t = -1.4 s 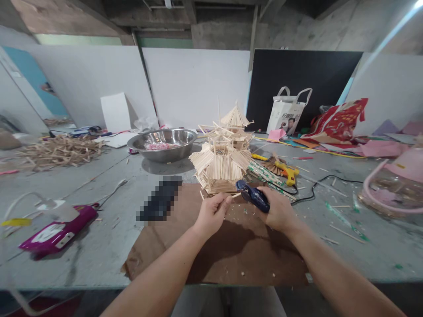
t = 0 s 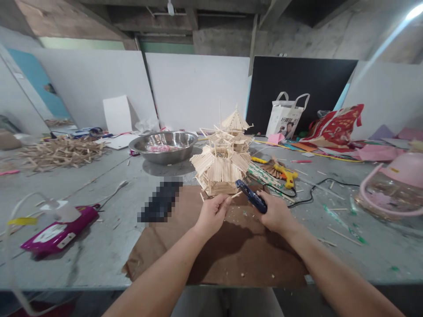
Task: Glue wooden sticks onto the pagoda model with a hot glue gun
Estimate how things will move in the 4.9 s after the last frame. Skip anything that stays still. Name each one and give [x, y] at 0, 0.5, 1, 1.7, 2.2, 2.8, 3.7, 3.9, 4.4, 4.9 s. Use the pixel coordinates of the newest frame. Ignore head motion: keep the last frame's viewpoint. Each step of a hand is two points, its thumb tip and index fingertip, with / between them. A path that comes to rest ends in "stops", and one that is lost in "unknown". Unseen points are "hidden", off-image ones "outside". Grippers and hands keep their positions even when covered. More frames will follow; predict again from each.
dark blue cutting pliers: [256, 200] [256, 199] [255, 199] [257, 194] [250, 205] [253, 212] stops
thin wooden stick: [233, 195] [233, 196] [233, 194] [229, 190] [221, 185] [229, 152] [225, 140] [225, 137] stops
left hand: [230, 199]/[232, 207] [231, 198]/[233, 208] [230, 198]/[231, 208] [226, 193]/[226, 197] [221, 186]/[218, 191] [223, 153]/[218, 155] [220, 138]/[221, 145] stops
right hand: [255, 207]/[254, 202] [255, 206]/[254, 204] [256, 206]/[255, 203] [254, 202]/[256, 190] [248, 217]/[249, 197] [242, 156]/[242, 162] [234, 137]/[235, 143] [233, 141]/[232, 141] [231, 142]/[230, 141] [229, 142]/[229, 142]

